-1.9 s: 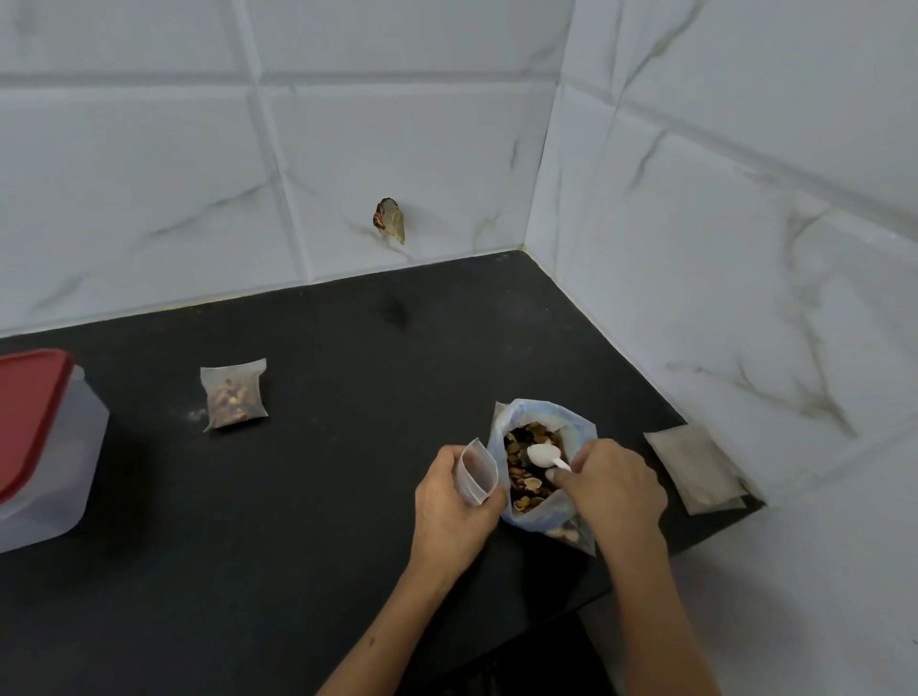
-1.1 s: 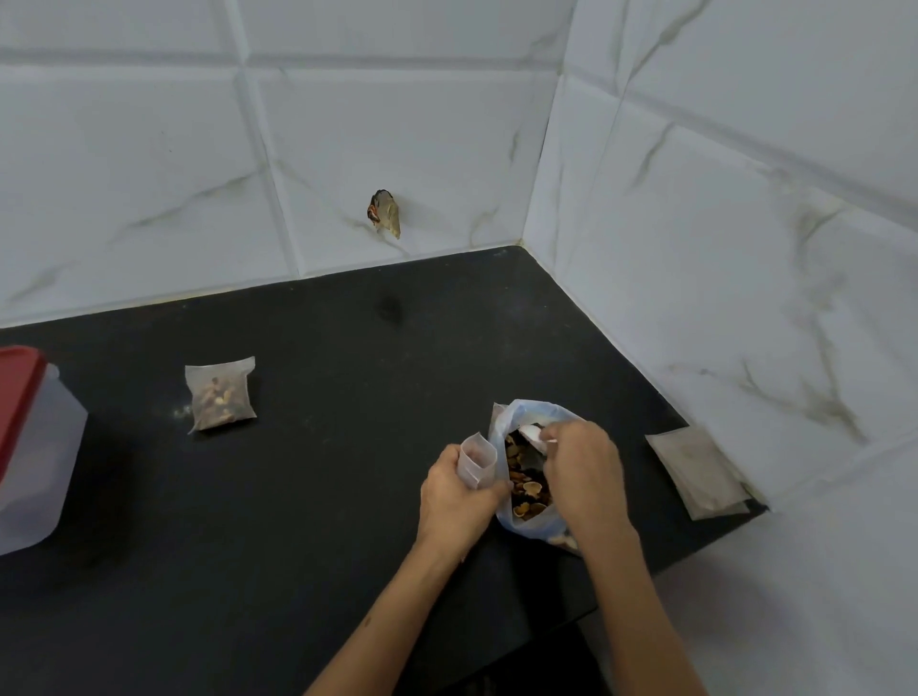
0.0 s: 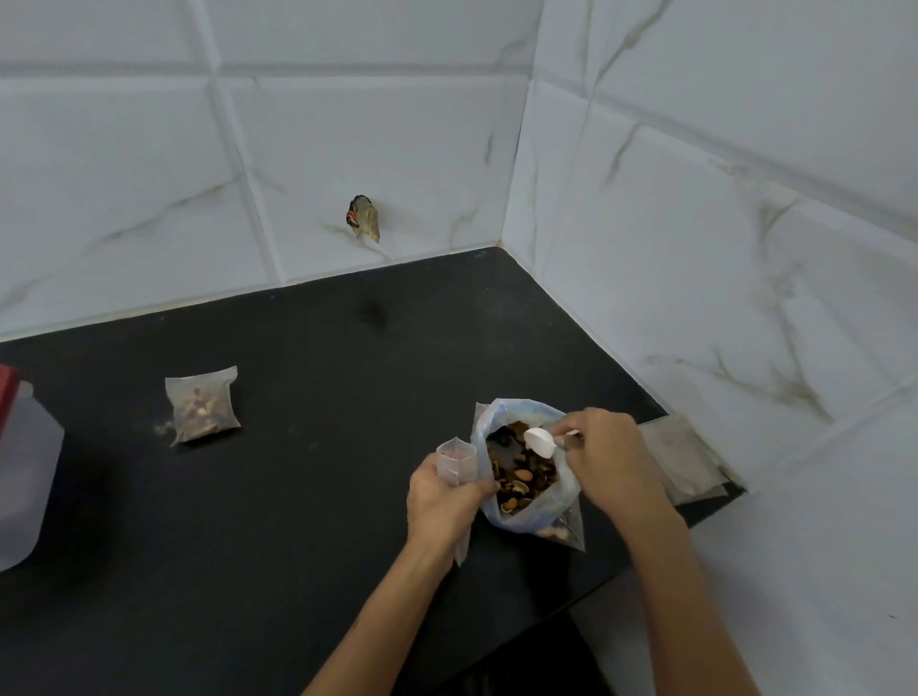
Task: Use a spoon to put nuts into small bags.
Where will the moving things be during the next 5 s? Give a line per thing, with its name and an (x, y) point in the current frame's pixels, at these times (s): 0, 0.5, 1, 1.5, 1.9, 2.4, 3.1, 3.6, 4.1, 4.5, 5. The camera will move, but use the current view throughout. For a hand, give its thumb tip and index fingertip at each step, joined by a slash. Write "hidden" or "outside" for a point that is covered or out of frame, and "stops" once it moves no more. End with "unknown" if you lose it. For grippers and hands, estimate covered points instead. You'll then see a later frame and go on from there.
white plastic spoon: (545, 442) (536, 465) (532, 464) (529, 449) (566, 424) (518, 417) (562, 452) (518, 493) (538, 451) (521, 470) (518, 464)
small translucent bag: (458, 468) (461, 468) (466, 463) (470, 466) (498, 444) (500, 428) (461, 439) (460, 464) stops
left hand: (501, 485)/(473, 461) (496, 492)/(486, 464) (499, 489)/(494, 460) (511, 494)/(489, 458) (515, 440)/(497, 426) (537, 435)/(505, 410) (492, 455)/(467, 428) (491, 483)/(468, 461) (488, 480)/(463, 458) (492, 483)/(472, 457) (491, 489)/(475, 464)
right hand: (569, 435)/(547, 427) (552, 444)/(556, 448) (554, 461)/(540, 460) (552, 458)/(538, 451) (592, 436)/(573, 424) (532, 432)/(528, 413) (588, 451)/(563, 440) (548, 499)/(532, 489) (542, 458)/(552, 433) (543, 467)/(529, 464) (543, 470)/(528, 461)

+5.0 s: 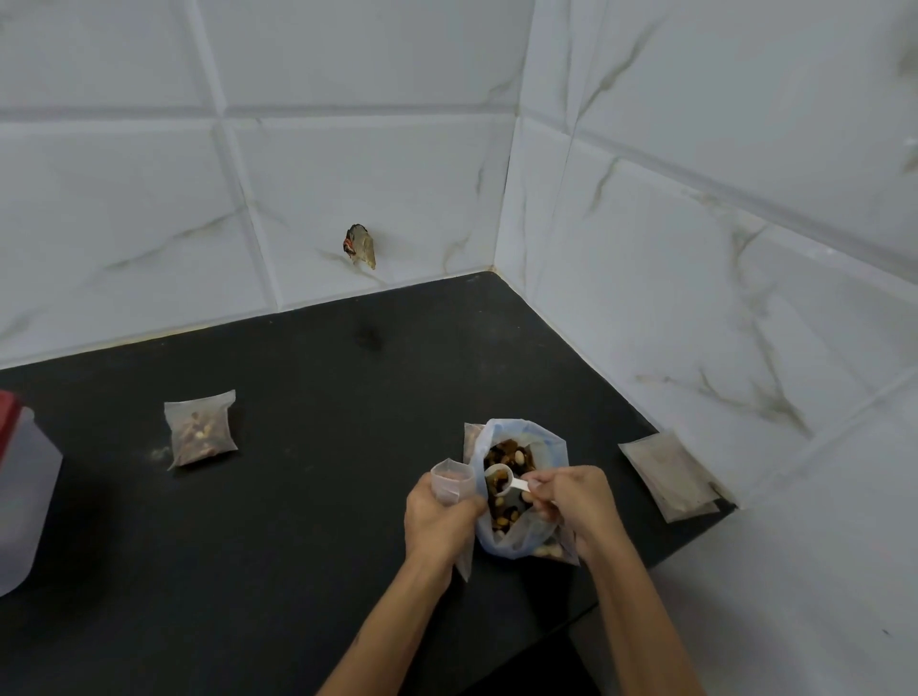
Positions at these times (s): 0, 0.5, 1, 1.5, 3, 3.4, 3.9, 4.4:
white plastic spoon: (511, 482) (534, 466) (485, 444) (507, 433) (521, 466) (521, 477) (517, 490) (516, 477)
small translucent bag: (453, 487) (464, 478) (468, 455) (463, 454) (446, 470) (447, 482) (453, 482) (460, 488)
left hand: (485, 508)/(469, 483) (490, 493)/(463, 472) (501, 465)/(473, 443) (494, 470)/(467, 441) (482, 488)/(460, 463) (477, 504)/(466, 481) (485, 500)/(473, 473) (492, 510)/(470, 475)
right hand: (535, 488)/(520, 479) (554, 479)/(544, 471) (526, 454)/(492, 442) (528, 440)/(511, 421) (551, 470)/(531, 458) (536, 460)/(531, 472) (531, 483)/(531, 483) (536, 489)/(525, 480)

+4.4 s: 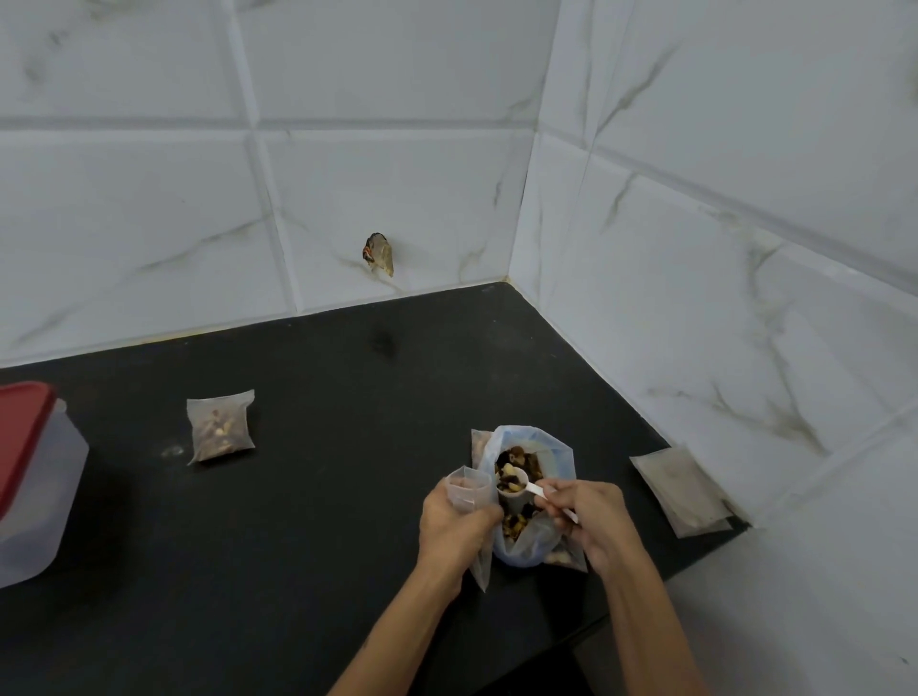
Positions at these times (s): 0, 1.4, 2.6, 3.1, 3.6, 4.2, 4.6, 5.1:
white plastic spoon: (526, 485) (557, 457) (538, 506) stops
small translucent bag: (470, 494) (473, 444) (302, 435) (297, 448) (291, 446) (294, 449) (302, 452) (293, 450)
left hand: (502, 517)/(481, 482) (511, 458)/(476, 432) (250, 411)/(267, 420) (234, 414)/(251, 411) (234, 410)/(244, 412) (239, 414)/(257, 415) (251, 414)/(263, 418) (244, 408)/(249, 408)
right hand: (547, 498)/(536, 489) (560, 452)/(555, 438) (306, 414)/(295, 423) (299, 410)/(291, 413) (254, 419)/(259, 410) (257, 415)/(258, 422) (257, 418)/(253, 423) (262, 419)/(251, 426)

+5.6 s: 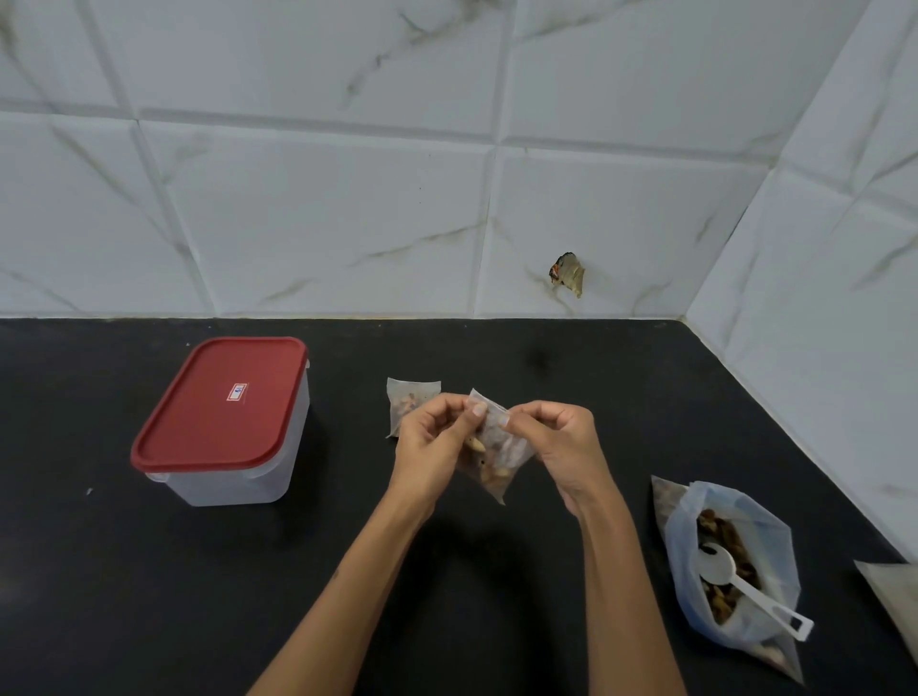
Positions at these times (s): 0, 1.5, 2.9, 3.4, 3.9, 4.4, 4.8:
small translucent bag: (496, 449) (414, 437) (406, 427) stops
small translucent bag: hidden hidden hidden outside outside (735, 485) (562, 467)
left hand: (480, 406)/(488, 414) (388, 421)/(384, 400) (855, 514)/(837, 509) outside outside (818, 512)/(754, 448) (588, 491)/(556, 424)
right hand: (504, 422)/(497, 425) (447, 409)/(439, 410) (915, 519)/outside outside outside (742, 501)/(728, 490) (587, 473)/(590, 464)

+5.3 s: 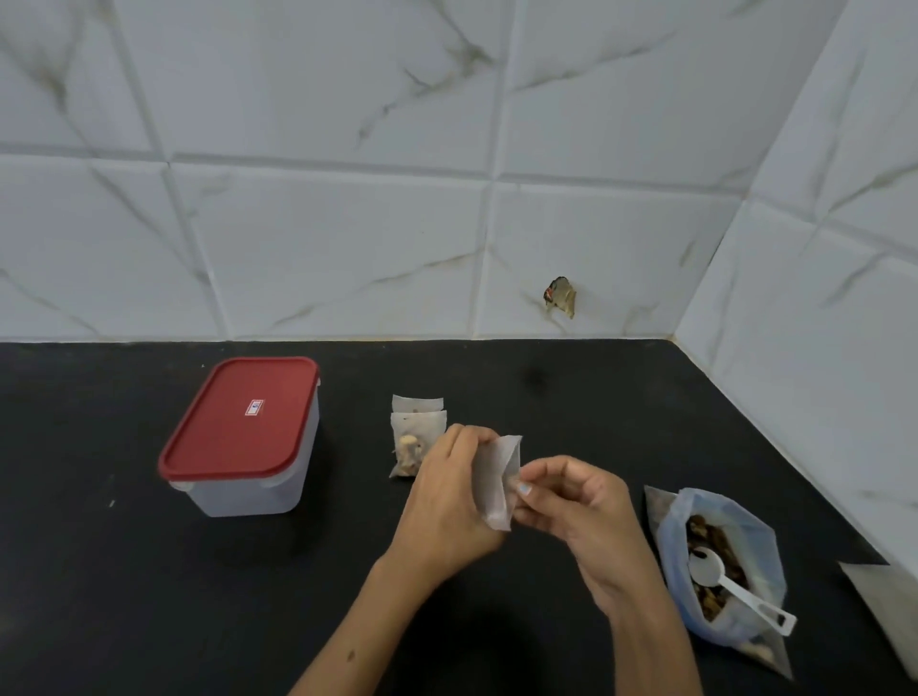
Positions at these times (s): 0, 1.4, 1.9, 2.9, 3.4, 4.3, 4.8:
white plastic spoon: (729, 584) (722, 583) (737, 535) (709, 559) (719, 567) (721, 563) (774, 524)
small translucent bag: (496, 481) (644, 537) (673, 556) (649, 551) (658, 564) (676, 566) (737, 541)
left hand: (521, 509)/(499, 446) (696, 564)/(651, 532) (727, 580)/(672, 552) (680, 574)/(653, 549) (689, 593)/(662, 563) (702, 597)/(678, 563) (755, 535)/(728, 525)
right hand: (519, 489)/(513, 481) (764, 613)/(775, 603) (767, 543)/(759, 526) (740, 562)/(728, 551) (741, 553)/(722, 542) (767, 593)/(747, 573) (849, 548)/(825, 528)

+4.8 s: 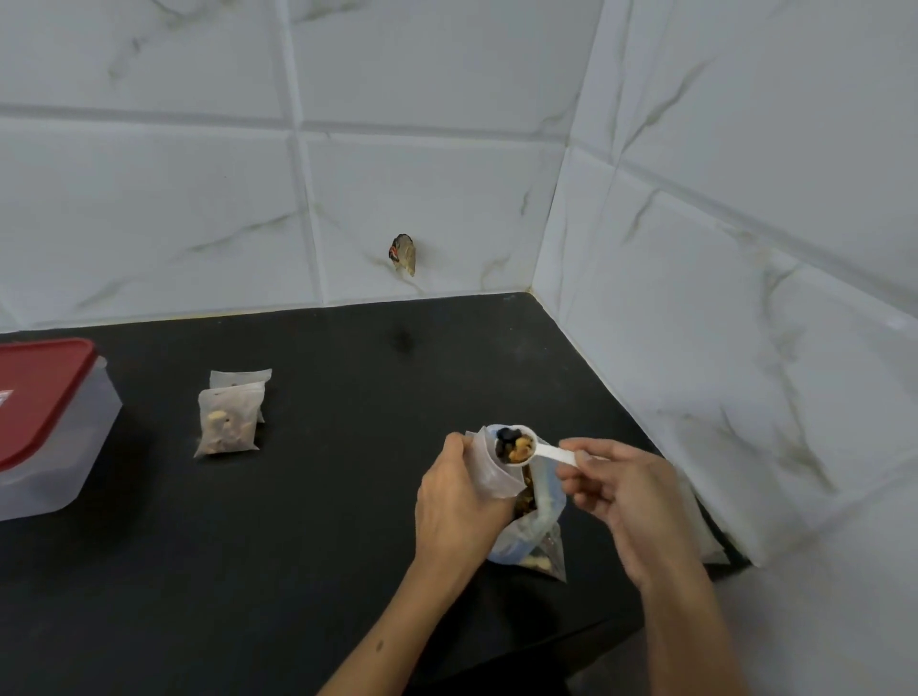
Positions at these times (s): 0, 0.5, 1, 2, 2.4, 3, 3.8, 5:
white plastic spoon: (534, 448) (507, 437) (514, 438) (516, 529) (526, 486) (523, 485) (516, 486) (515, 491)
small translucent bag: (491, 468) (486, 454) (482, 451) (462, 493) (459, 494) (456, 498) (450, 502) (459, 495)
left hand: (514, 460)/(490, 454) (515, 464)/(488, 442) (517, 464)/(492, 442) (483, 506)/(462, 493) (482, 506)/(460, 492) (481, 515)/(465, 495) stops
right hand: (578, 458)/(556, 444) (555, 454)/(516, 444) (538, 446)/(514, 429) (518, 533)/(533, 508) (527, 525)/(533, 488) (531, 493)/(528, 468) (529, 490)/(517, 471) (539, 517)/(527, 502)

